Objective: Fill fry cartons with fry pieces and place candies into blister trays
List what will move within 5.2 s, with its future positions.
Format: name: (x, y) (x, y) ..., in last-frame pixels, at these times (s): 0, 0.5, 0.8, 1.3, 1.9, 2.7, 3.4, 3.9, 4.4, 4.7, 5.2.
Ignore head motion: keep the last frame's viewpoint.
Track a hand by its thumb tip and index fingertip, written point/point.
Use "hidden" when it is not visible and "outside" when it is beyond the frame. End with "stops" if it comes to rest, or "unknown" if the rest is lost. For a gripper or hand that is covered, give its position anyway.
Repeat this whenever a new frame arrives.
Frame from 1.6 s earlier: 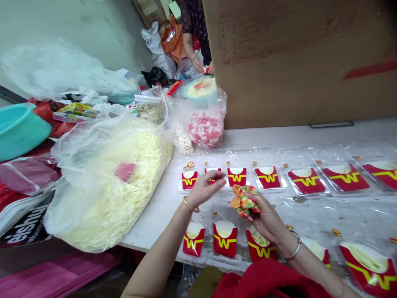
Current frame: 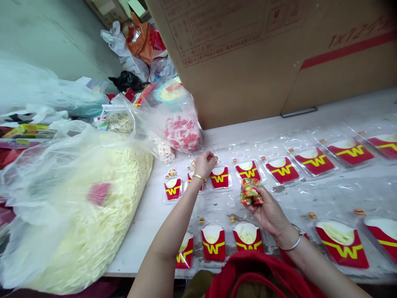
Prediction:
handful of pizza candies: (251, 193) (251, 190) (258, 190) (271, 190) (307, 188) (335, 182) (359, 183) (366, 179) (396, 182) outside outside
round pizza candy: hidden hidden hidden hidden hidden (321, 170) (297, 140) (298, 133) stops
round pizza candy: hidden hidden hidden hidden hidden hidden hidden (360, 157) (331, 128) (333, 124) (333, 124)
left hand: (215, 158)/(215, 158) (242, 173)/(240, 173) (243, 155)/(238, 155) (253, 153)/(252, 150) (274, 145)/(274, 146) (344, 167)/(326, 166) (307, 141)/(309, 144) (375, 156)/(359, 156) (335, 125)/(333, 125) (393, 142)/(377, 142) (390, 110)/(383, 110)
right hand: (253, 184)/(251, 187) (252, 182)/(249, 181) (259, 181)/(254, 178) (272, 180)/(264, 178) (311, 176)/(302, 174) (347, 171)/(335, 168) (372, 173)/(359, 174) (383, 167)/(362, 167) outside/(391, 168) outside outside

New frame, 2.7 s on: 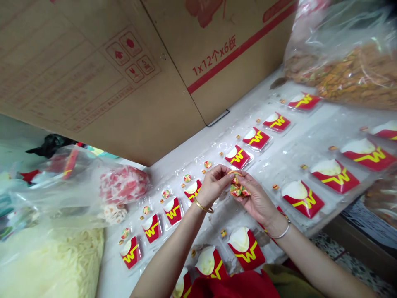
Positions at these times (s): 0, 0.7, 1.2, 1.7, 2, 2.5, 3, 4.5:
handful of pizza candies: (239, 188) (254, 180) (258, 173) (275, 166) (279, 159) (295, 153) (304, 147) (359, 142)
round pizza candy: (235, 176) (223, 147) (222, 141) stops
round pizza candy: hidden hidden (251, 155) (241, 128) stops
left hand: (236, 174)/(232, 175) (225, 149)/(229, 150) (254, 154)/(250, 155) (241, 125)/(240, 126) (267, 132)/(262, 134) (261, 106)/(258, 107) (259, 109)/(259, 109) (353, 115)/(343, 117)
right hand: (240, 176)/(238, 174) (256, 170)/(255, 170) (261, 161)/(255, 162) (277, 155)/(272, 154) (286, 147)/(277, 147) (299, 143)/(292, 141) (310, 137)/(304, 138) (367, 135)/(359, 127)

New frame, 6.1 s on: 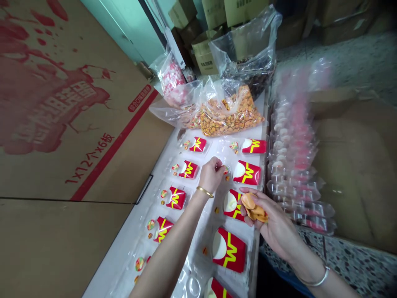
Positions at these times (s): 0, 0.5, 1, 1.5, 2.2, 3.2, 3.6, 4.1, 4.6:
handful of pizza candies: (254, 208) (253, 228) (253, 257) outside outside outside outside outside outside
round pizza candy: hidden (241, 212) (220, 202) stops
round pizza candy: hidden hidden hidden (228, 260) (213, 238) stops
round pizza candy: hidden hidden hidden hidden hidden outside (204, 289) (206, 294) (206, 294)
left hand: (225, 167)/(223, 167) (241, 213)/(239, 212) (217, 209)/(223, 202) (218, 269)/(220, 264) outside/(227, 291) outside outside outside outside
right hand: (254, 195)/(245, 191) (248, 216)/(244, 215) (248, 246)/(244, 231) (241, 284)/(235, 269) outside outside outside outside outside

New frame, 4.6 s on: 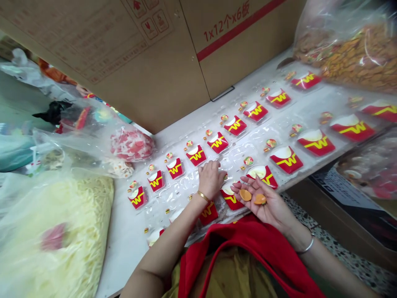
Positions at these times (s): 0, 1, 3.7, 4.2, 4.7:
handful of pizza candies: (252, 197) (218, 206) hidden hidden hidden
round pizza candy: (225, 176) (237, 170) stops
round pizza candy: hidden (195, 195) hidden hidden (228, 159)
round pizza candy: hidden hidden hidden (321, 29) (279, 67)
left hand: (225, 172)/(221, 168) (195, 190)/(193, 188) unknown
right hand: (255, 178)/(247, 179) (227, 182)/(215, 194) (309, 32)/(312, 33) (313, 34)/(315, 34) (282, 66)/(280, 71)

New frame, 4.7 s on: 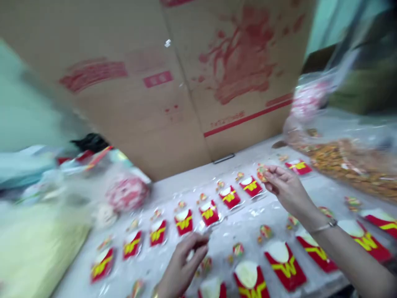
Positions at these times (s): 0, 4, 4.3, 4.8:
round pizza candy: (262, 172) hidden outside outside
handful of dark cola candies: hidden (335, 195) (248, 293) outside
right hand: (264, 174)/(264, 174) (346, 180)/(340, 180) (248, 255)/(234, 256) outside

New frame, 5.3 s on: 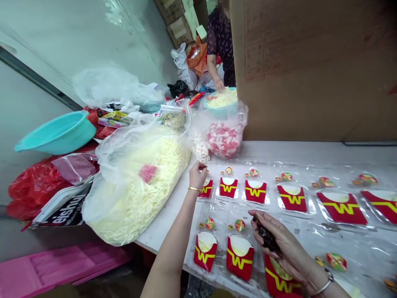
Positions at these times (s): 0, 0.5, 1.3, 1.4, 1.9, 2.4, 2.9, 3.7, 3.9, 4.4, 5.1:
handful of dark cola candies: (267, 236) (263, 213) (266, 206) (267, 206) (274, 201) (290, 206) (294, 204) (334, 214) (336, 213) (372, 221) outside
small dark cola candy: (202, 168) (206, 164) (208, 162) stops
small dark cola candy: hidden hidden hidden hidden (266, 186) (256, 158) stops
small dark cola candy: hidden hidden hidden hidden hidden hidden hidden hidden hidden (346, 161) (374, 160)
left hand: (206, 168)/(206, 167) (207, 168)/(210, 165) (231, 162)/(234, 162) (230, 161)/(232, 161) (265, 184)/(263, 188) (255, 160)/(255, 161) (283, 172)/(282, 169) (300, 160)/(293, 160) (336, 190)/(335, 186) (335, 165)/(335, 169) outside/(383, 209)
right hand: (259, 216)/(252, 214) (259, 197)/(254, 197) (263, 191)/(260, 194) (262, 192)/(259, 192) (271, 186)/(268, 189) (290, 187)/(280, 189) (296, 185)/(284, 193) (347, 191)/(318, 192) (354, 192)/(323, 198) (372, 202)/(354, 199) outside/(391, 205)

